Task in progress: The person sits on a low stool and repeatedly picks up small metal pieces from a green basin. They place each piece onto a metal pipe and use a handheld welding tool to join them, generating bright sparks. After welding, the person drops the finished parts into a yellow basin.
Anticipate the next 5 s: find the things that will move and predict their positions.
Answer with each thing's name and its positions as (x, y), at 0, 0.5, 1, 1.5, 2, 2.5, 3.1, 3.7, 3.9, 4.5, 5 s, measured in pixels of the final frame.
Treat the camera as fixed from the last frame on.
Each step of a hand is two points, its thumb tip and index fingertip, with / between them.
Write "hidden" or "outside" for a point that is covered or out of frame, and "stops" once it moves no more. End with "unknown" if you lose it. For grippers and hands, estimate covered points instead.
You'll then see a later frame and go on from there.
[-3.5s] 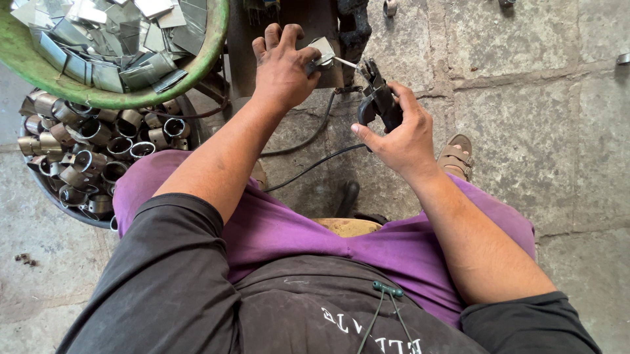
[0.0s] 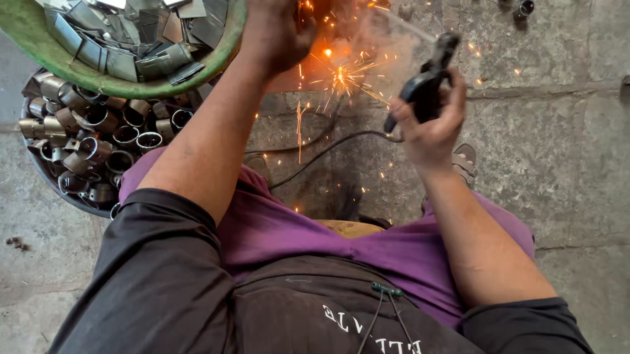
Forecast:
black welding electrode holder with rod: (428, 87) (471, 86) (529, 90) (551, 92) (546, 86) (509, 83) (498, 79) (489, 82) (485, 82) (488, 89) (486, 87)
short steel pipe with square plate on top: hidden (341, 63) (366, 105) hidden hidden hidden hidden hidden hidden hidden hidden
short steel pipe piece: hidden hidden hidden hidden outside (368, 43) (357, 47) (349, 48) stops
right hand: (393, 102)/(437, 71) (447, 93)/(485, 69) (517, 86)/(550, 66) (550, 80)/(570, 73) (541, 77)/(561, 63) (493, 78)/(519, 66) (480, 76)/(508, 62) (470, 81)/(497, 67) (463, 83)/(490, 69) (478, 83)/(488, 74) (472, 82)/(484, 71)

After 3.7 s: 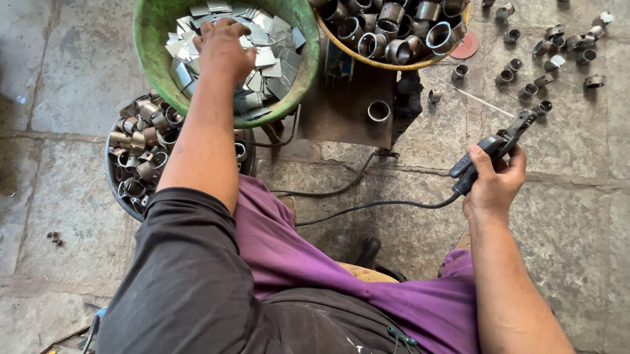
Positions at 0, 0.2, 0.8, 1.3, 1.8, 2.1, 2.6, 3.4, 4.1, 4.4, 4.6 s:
black welding electrode holder with rod: (492, 152) (488, 152) (490, 158) (489, 156) (485, 153) (480, 153) (496, 148) (495, 156) (456, 157) (430, 161) (424, 160)
small square metal plate: hidden hidden (258, 31) (278, 34) (366, 105) (368, 104) (370, 106) (370, 106) (370, 106) (369, 111) (367, 111)
left hand: (253, 54)/(249, 37) (256, 49)/(253, 35) (266, 42)/(254, 29) (281, 48)/(271, 25) (358, 117)/(354, 99) (361, 117)/(356, 99) (463, 172)/(485, 167) (475, 298)/(500, 298) (363, 122)/(360, 104) (362, 129)/(359, 113) (362, 128)/(359, 111)
right hand: (475, 150)/(499, 142) (469, 151)/(494, 142) (481, 151)/(491, 146) (476, 150)/(488, 144) (471, 148)/(484, 143) (462, 149)/(476, 143) (474, 148)/(490, 143) (483, 147)/(495, 142) (427, 158)/(449, 155) (401, 164)/(432, 150) (395, 167)/(425, 153)

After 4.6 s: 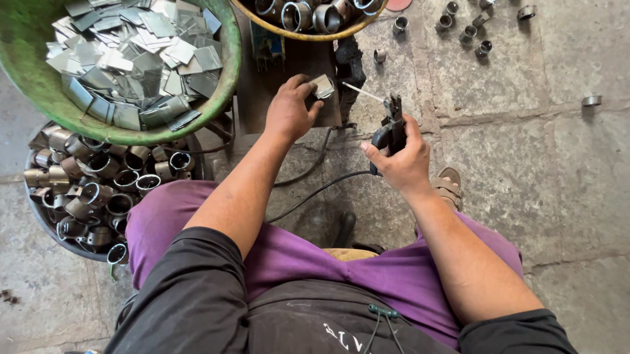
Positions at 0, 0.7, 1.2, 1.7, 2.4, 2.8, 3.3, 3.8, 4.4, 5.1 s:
black welding electrode holder with rod: (391, 131) (375, 137) (373, 136) (370, 133) (390, 124) (361, 128) (354, 127) (353, 126) (459, 118) (489, 121)
left hand: (320, 105)/(313, 86) (318, 101)/(313, 90) (320, 107)/(312, 90) (314, 98)/(309, 81) (311, 101)/(312, 73) (282, 69)/(281, 38) (281, 63)/(279, 34) (282, 61)/(278, 32) (315, 93)/(318, 52) (313, 100)/(330, 55)
right hand: (363, 144)/(391, 123) (347, 152)/(377, 120) (347, 154)/(377, 121) (348, 152)/(377, 118) (361, 133)/(399, 107) (334, 153)/(367, 117) (330, 151)/(360, 116) (327, 147)/(356, 115) (471, 96)/(459, 105) (506, 103)/(490, 107)

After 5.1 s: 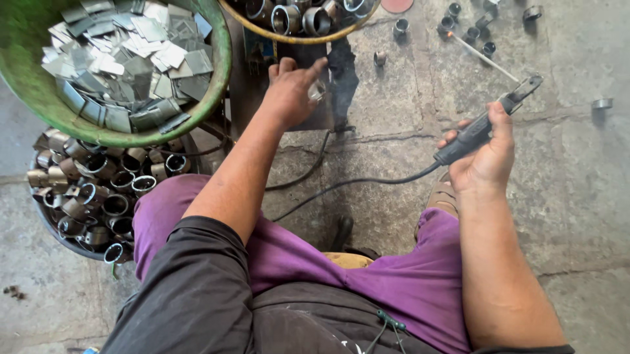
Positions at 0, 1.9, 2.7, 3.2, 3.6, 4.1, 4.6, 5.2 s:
black welding electrode holder with rod: (484, 125) (476, 117) (408, 125) (409, 126) (396, 131) (390, 136) (382, 133) (379, 136)
short steel pipe piece: hidden hidden (327, 106) (315, 101) stops
small square metal plate: hidden hidden hidden hidden hidden (211, 64) (310, 92) (314, 99)
left hand: (309, 103)/(325, 59) outside (316, 111)/(326, 106) (308, 116)/(320, 112) (264, 75)/(272, 55) (200, 68)/(207, 63) (310, 105)/(304, 93) (312, 117)/(303, 72)
right hand: (500, 107)/(486, 111) (479, 105)/(475, 107) (377, 134)/(401, 126) (379, 139)/(406, 127) (367, 145)/(394, 132) (361, 151)/(389, 131) (358, 153)/(385, 129) (353, 157)/(380, 132)

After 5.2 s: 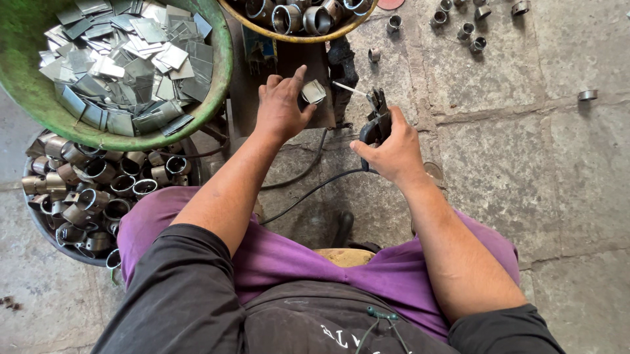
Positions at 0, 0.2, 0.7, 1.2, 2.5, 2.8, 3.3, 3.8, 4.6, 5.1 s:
black welding electrode holder with rod: (377, 124) (374, 125) (362, 130) (360, 129) (346, 121) (343, 121) (375, 108) (448, 107) (500, 105) (516, 98)
short steel pipe piece: (314, 94) (314, 94) (314, 94) (314, 94) (314, 94) (316, 94) (319, 93) (322, 93) (382, 106) (387, 62)
small square metal plate: (314, 91) (314, 91) (315, 90) hidden (315, 86) (317, 87) (319, 89) (321, 91) (391, 106) hidden
left hand: (312, 109)/(302, 65) (310, 108)/(301, 63) (313, 105)/(308, 98) (313, 109)/(306, 93) (275, 49)/(271, 32) (272, 49)/(264, 31) (280, 57)/(280, 25) (314, 97)/(332, 60) (372, 121)/(389, 91) (368, 18)/(361, 11)
right hand: (353, 144)/(378, 120) (351, 146)/(379, 115) (346, 150)/(366, 123) (343, 150)/(362, 126) (317, 144)/(342, 116) (315, 142)/(336, 116) (342, 124)/(371, 100) (418, 110)/(444, 101) (484, 96)/(509, 85) (503, 87)/(528, 72)

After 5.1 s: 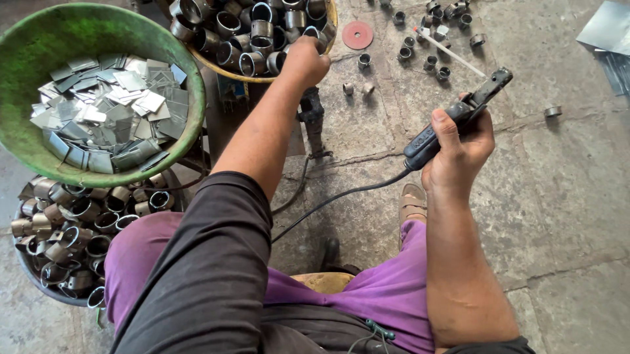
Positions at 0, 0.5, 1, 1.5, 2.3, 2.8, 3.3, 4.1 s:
black welding electrode holder with rod: (455, 120) (429, 126) (390, 134) (387, 142) (378, 143) (375, 144) (364, 147) (355, 149)
short steel pipe piece: (314, 37) (278, 124) (282, 133) stops
small square metal plate: hidden hidden hidden hidden (198, 93) (282, 130) (284, 131) (288, 130)
left hand: (326, 56)/(319, 51) (276, 126)/(272, 110) (278, 126)/(276, 116) (218, 94)/(212, 85) (185, 90)/(185, 89) (280, 139)/(277, 123) (284, 145)/(276, 121) (287, 146)/(291, 103)
right hand: (440, 112)/(463, 96) (411, 120)/(432, 106) (367, 135)/(390, 125) (362, 141)/(385, 131) (353, 148)/(375, 135) (348, 152)/(371, 138) (335, 156)/(359, 139) (326, 160)/(351, 138)

